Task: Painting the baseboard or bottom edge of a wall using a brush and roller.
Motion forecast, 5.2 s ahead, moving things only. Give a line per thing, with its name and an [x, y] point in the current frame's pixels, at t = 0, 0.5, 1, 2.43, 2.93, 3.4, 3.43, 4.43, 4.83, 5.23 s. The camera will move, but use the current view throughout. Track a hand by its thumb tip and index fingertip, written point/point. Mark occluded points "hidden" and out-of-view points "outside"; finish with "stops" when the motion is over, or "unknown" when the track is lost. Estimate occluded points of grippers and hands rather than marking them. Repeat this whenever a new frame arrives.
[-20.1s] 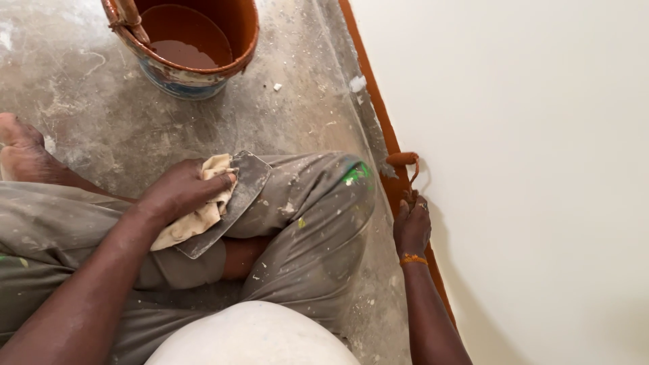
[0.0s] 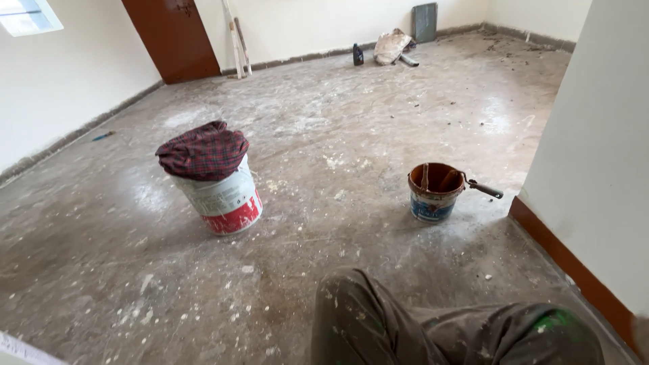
cream rag and metal scraper: hidden [584, 317] [569, 363] hidden hidden hidden hidden [454, 277] [382, 214] [369, 195]
right hand: [608, 315]/[616, 323] [562, 334]/[590, 357] outside outside [361, 236]/[376, 195] [350, 218]/[352, 180] [345, 211]/[350, 176] [456, 285]/[453, 288] [389, 219]/[387, 212] [391, 192]/[385, 196]

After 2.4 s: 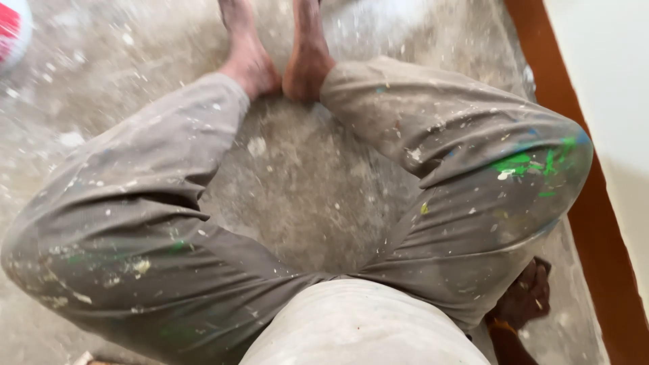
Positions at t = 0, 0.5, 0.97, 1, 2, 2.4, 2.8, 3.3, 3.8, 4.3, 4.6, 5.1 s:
cream rag and metal scraper: hidden hidden hidden hidden [395, 141] [280, 54] [251, 11] [273, 3] outside outside outside outside
left hand: [306, 35]/[237, 6] [233, 14]/[223, 17] [221, 27]/[220, 32] [226, 45]/[224, 47] outside outside outside outside outside outside outside outside
right hand: [501, 273]/[529, 267] [261, 88]/[274, 9] [237, 59]/outside [227, 46]/outside [398, 154]/[392, 155] [294, 66]/[291, 49] outside/[285, 10] outside outside outside outside outside

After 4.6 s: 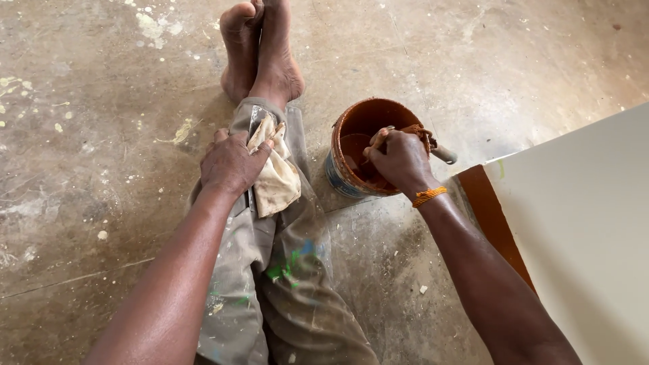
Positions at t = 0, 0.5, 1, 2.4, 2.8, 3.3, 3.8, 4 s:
cream rag and metal scraper: [272, 167] [294, 151] [303, 167] [265, 177] [264, 171] stops
wooden-handled paintbrush: [375, 148] hidden hidden [456, 219] [450, 198] [460, 217] [458, 200] [466, 208]
left hand: [273, 145]/[246, 141] [295, 137]/[270, 131] [297, 163]/[285, 141] [262, 155]/[244, 150] [266, 157]/[245, 149] [267, 155]/[242, 152] stops
right hand: [370, 152]/[375, 152] [246, 198]/[248, 198] [373, 199]/[372, 199] [451, 238]/[451, 228] [442, 218]/[440, 206] [448, 237]/[446, 228] [445, 217]/[444, 207] [449, 228]/[451, 214]

